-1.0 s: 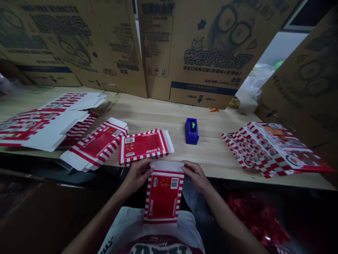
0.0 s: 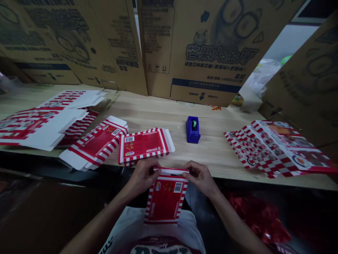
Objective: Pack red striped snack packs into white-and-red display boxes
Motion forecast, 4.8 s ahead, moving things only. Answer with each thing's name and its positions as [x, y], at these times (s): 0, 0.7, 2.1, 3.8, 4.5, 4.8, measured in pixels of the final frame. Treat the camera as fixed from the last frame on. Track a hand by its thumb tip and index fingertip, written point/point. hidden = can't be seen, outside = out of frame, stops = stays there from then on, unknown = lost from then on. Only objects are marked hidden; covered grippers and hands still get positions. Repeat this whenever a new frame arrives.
red striped box with folded end: [166, 199] [165, 197] [146, 183] [146, 147] [146, 143] [146, 143]
left hand: [159, 170]/[160, 173] [158, 172]/[161, 174] [152, 148]/[153, 150] [108, 145]/[105, 144] [115, 145]/[101, 127] [109, 138]/[95, 120]
right hand: [183, 172]/[183, 173] [180, 175]/[180, 176] [197, 139]/[193, 143] [149, 131]/[149, 134] [149, 178]/[147, 176] [143, 181]/[140, 179]

